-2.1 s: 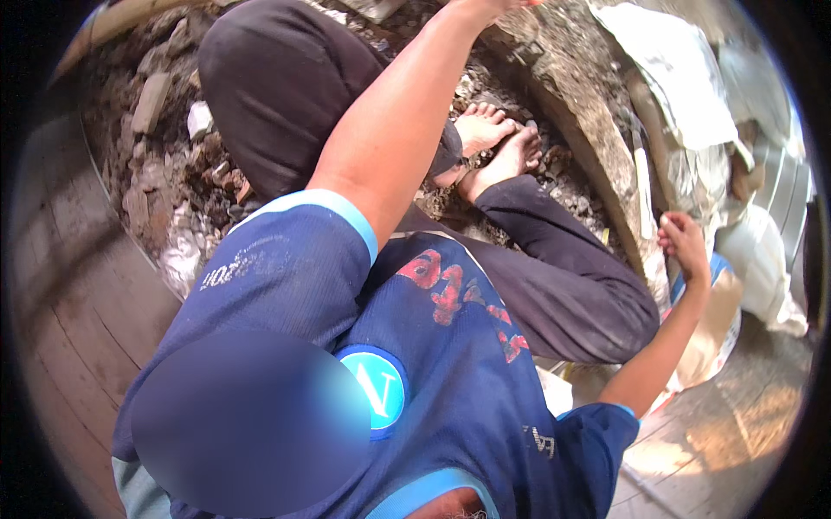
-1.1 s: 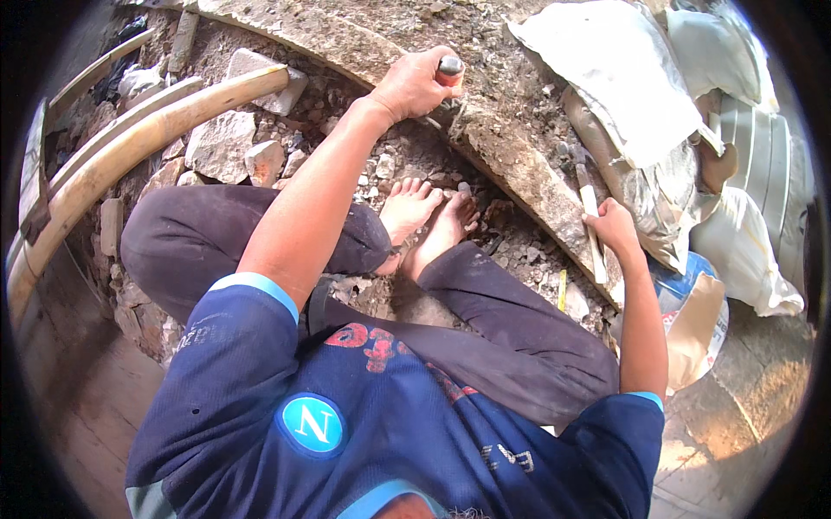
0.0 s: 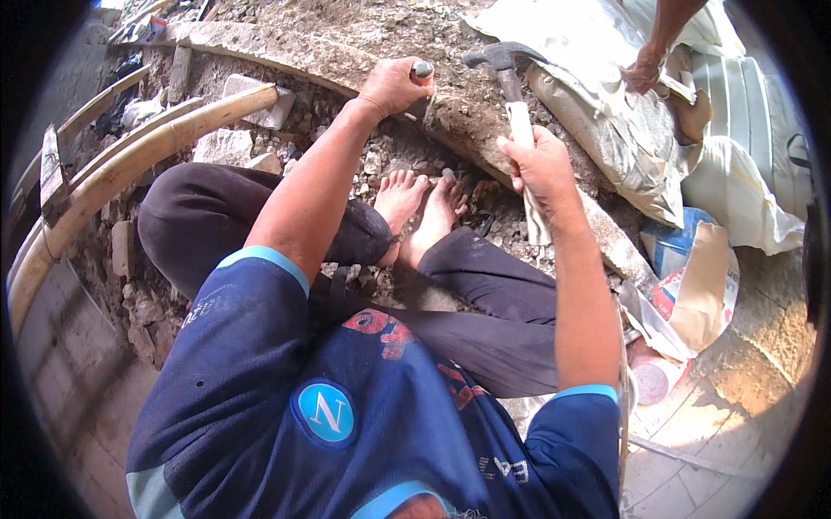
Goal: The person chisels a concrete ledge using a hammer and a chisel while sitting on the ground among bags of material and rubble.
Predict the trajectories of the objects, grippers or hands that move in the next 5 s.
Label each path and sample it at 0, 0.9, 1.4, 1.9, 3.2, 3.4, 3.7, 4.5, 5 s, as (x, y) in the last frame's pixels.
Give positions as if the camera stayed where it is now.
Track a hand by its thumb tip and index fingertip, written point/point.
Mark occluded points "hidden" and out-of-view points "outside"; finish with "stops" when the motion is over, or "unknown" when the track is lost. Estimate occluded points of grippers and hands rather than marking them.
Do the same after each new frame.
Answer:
claw hammer with white handle: (519, 122) (494, 130) (499, 111) (480, 107) (479, 110) (632, 65) (538, 67) (501, 119) (561, 33)
chisel with orange handle: (421, 78) (428, 80) (433, 80) (432, 76) (426, 75) (418, 79) (434, 78) (433, 98) (427, 78)
left hand: (431, 86)/(425, 77) (437, 90)/(431, 78) (445, 89)/(436, 78) (444, 92)/(440, 82) (442, 70)/(432, 60) (428, 91)/(422, 79) (444, 90)/(436, 75) (439, 106)/(435, 97) (439, 92)/(424, 85)
right hand: (502, 142)/(508, 145) (474, 145)/(484, 151) (484, 136)/(501, 127) (488, 135)/(496, 126) (497, 138)/(501, 124) (572, 43)/(588, 44) (528, 109)/(538, 95) (498, 140)/(511, 127) (532, 83)/(546, 81)

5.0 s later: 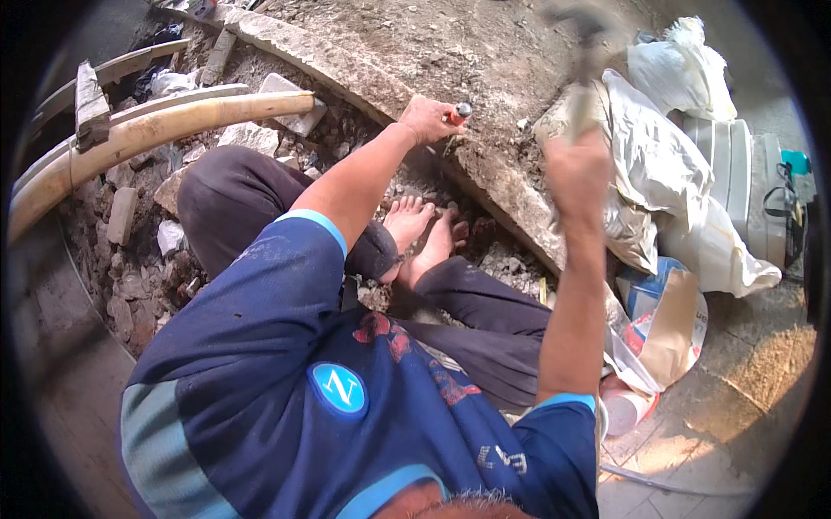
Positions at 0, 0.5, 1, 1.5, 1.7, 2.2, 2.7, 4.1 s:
claw hammer with white handle: (582, 104) (646, 100) (573, 154) (509, 163) (595, 95) (646, 118) (582, 153) (520, 169)
left hand: (464, 132)/(452, 123) (459, 119)/(449, 111) (467, 131)/(456, 120) (477, 132)/(469, 123) (454, 126)/(445, 119) (457, 132)/(448, 123) (468, 128)/(460, 118) (463, 127)/(454, 117)
right hand: (552, 140)/(562, 140) (593, 112)/(605, 108) (547, 153)/(557, 150) (513, 187)/(520, 177) (566, 118)/(576, 125) (606, 127)/(618, 120) (542, 143)/(554, 133) (523, 192)/(527, 182)

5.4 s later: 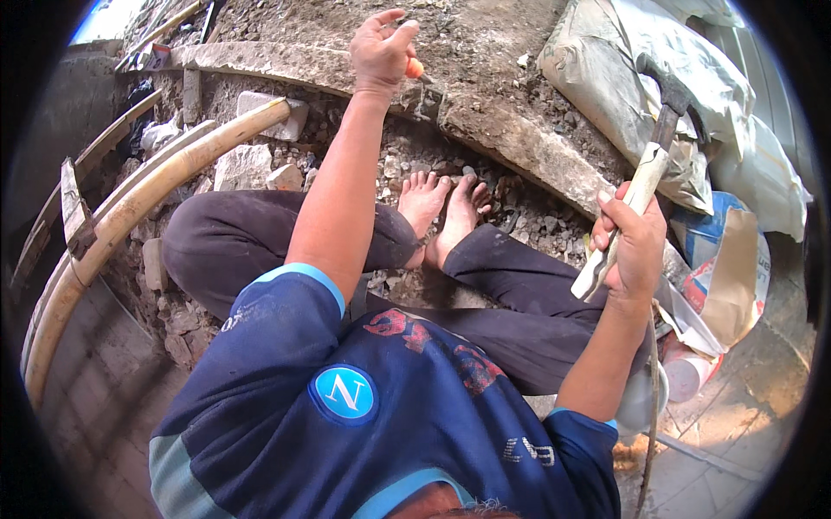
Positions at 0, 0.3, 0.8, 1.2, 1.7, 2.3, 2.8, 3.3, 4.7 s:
claw hammer with white handle: (649, 169) (652, 174) (639, 169) (634, 166) (622, 165) (609, 162) (610, 162) (594, 161) (590, 51)
chisel with orange handle: (413, 67) (421, 50) (432, 27) (442, 49) (454, 53) (438, 49) (439, 32) (444, 44) (457, 48)
left hand: (417, 25)/(410, 17) (452, 64)/(446, 52) (452, 38)/(441, 28) (460, 50)/(438, 36) (472, 48)/(458, 28) (458, 46)/(434, 29) (451, 33)/(448, 22) (459, 48)/(455, 40) (467, 59)/(468, 47)
right hand: (605, 197)/(620, 193) (608, 200)/(622, 197) (597, 196)/(612, 195) (593, 194)/(607, 194) (585, 193)/(599, 194) (575, 194)/(588, 196) (578, 195)/(589, 193) (563, 193)/(576, 195) (562, 82)/(570, 76)

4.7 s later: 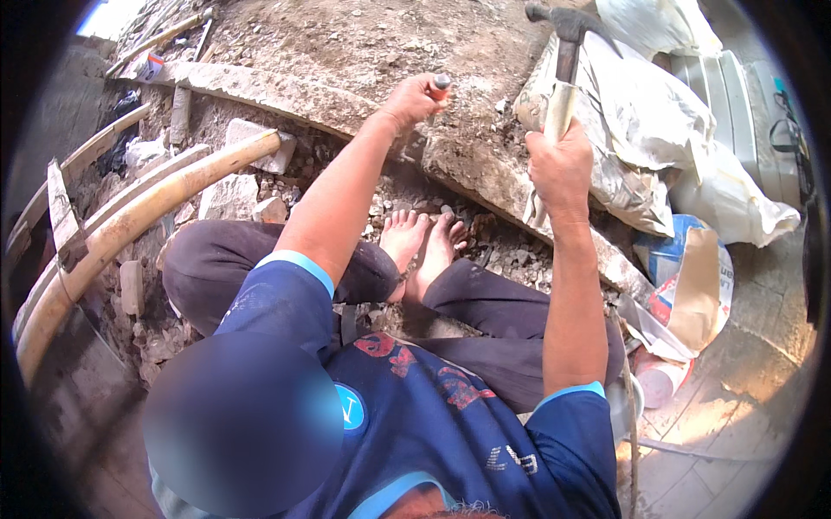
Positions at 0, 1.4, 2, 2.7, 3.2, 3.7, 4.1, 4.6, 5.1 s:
claw hammer with white handle: (562, 101) (500, 131) (475, 149) (483, 149) (483, 131) (513, 75) (514, 70) (548, 96) (482, 146)
chisel with orange handle: (438, 93) (417, 108) (428, 112) (426, 109) (423, 107) (409, 111) (411, 110) (414, 111) (428, 106)
left hand: (446, 104)/(448, 93) (433, 116)/(432, 105) (439, 116)/(435, 103) (436, 114)/(432, 105) (433, 116)/(424, 105) (425, 112)/(418, 103) (427, 115)/(419, 106) (429, 118)/(422, 107) (441, 114)/(433, 104)
right hand: (536, 130)/(543, 124) (489, 167)/(502, 157) (485, 170)/(494, 163) (496, 169)/(504, 162) (496, 160)/(502, 149) (512, 127)/(523, 118) (509, 127)/(520, 114) (501, 131)/(514, 124) (504, 165)/(514, 156)

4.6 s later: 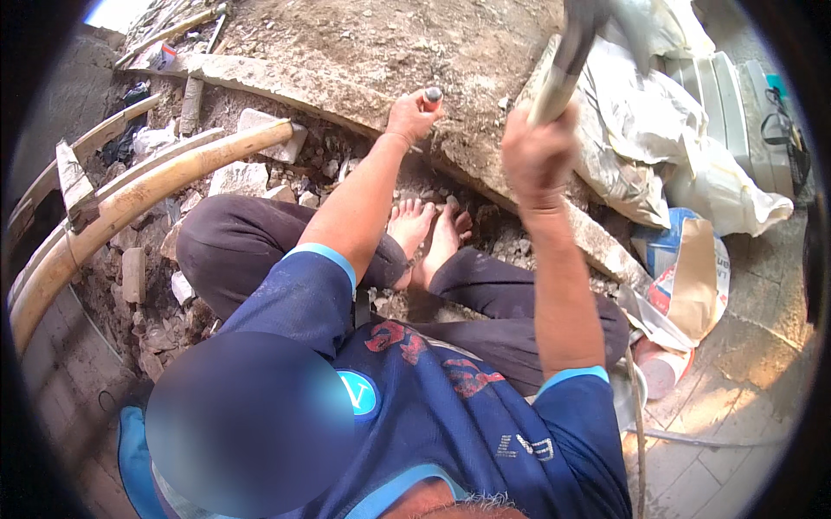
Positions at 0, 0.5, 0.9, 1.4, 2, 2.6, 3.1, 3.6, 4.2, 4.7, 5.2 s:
claw hammer with white handle: (556, 88) (494, 136) (494, 132) (519, 105) (549, 104) (514, 87) (544, 47) (536, 103) (520, 87) (483, 124) (486, 92)
chisel with orange handle: (428, 105) (442, 101) (442, 98) (433, 97) (440, 100) (442, 98) (434, 99) (453, 96) stops
left hand: (442, 112)/(436, 102) (453, 110)/(447, 100) (454, 111)/(444, 100) (447, 109)/(437, 99) (453, 108)/(443, 100) (453, 108)/(442, 100) (450, 110)/(439, 101) (456, 106)/(446, 98) (449, 106)/(437, 98) (351, 59)/(328, 46) (303, 31)/(268, 33)
right hand: (513, 118)/(525, 113) (514, 153)/(523, 146) (512, 148)/(514, 143) (521, 136)/(528, 131) (537, 120)/(541, 113) (523, 116)/(528, 103) (528, 94)/(535, 84) (515, 126)/(522, 121) (521, 119)/(532, 116) (501, 139)/(504, 136) (505, 112)/(508, 107)

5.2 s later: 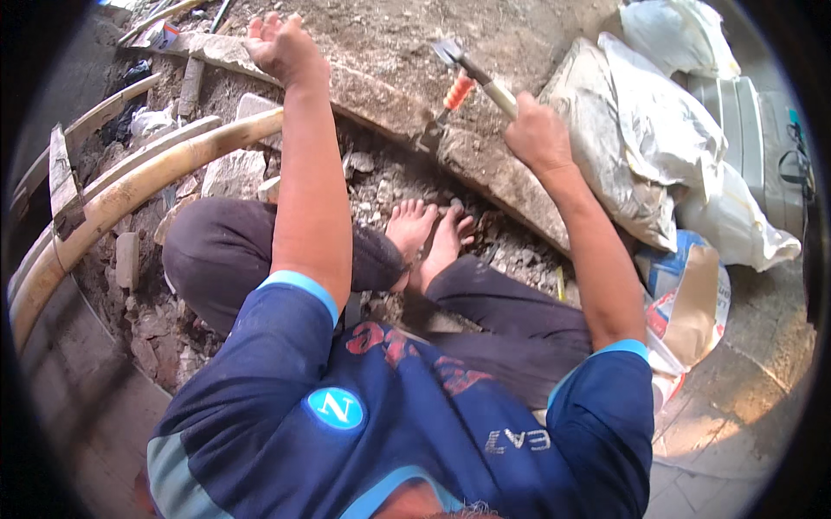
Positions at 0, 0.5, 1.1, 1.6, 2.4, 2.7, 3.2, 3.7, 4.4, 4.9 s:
claw hammer with white handle: (497, 93) (521, 107) (651, 230) (644, 236) (641, 235) (637, 233) (636, 234) (618, 232) (615, 240) (634, 245)
chisel with orange handle: (454, 97) (454, 97) (494, 89) (463, 53) (442, 54) (448, 84) (452, 79) (438, 74) (452, 87) (455, 55)
left hand: (298, 19)/(261, 21) (338, 13)/(310, 5) (487, 92)/(491, 87) (469, 63)/(468, 58) (459, 67)/(451, 53) (454, 100)/(457, 82) (462, 92)/(458, 72) (449, 88)/(445, 68) (450, 101)/(447, 85) (461, 63)/(460, 48)
right hand: (516, 116)/(520, 112) (536, 132)/(542, 128) (620, 249)/(630, 248) (616, 252)/(627, 252) (612, 250)/(624, 252) (609, 250)/(620, 251) (608, 251)/(619, 253) (596, 256)/(604, 249) (592, 257)/(602, 252) (605, 260)/(614, 261)

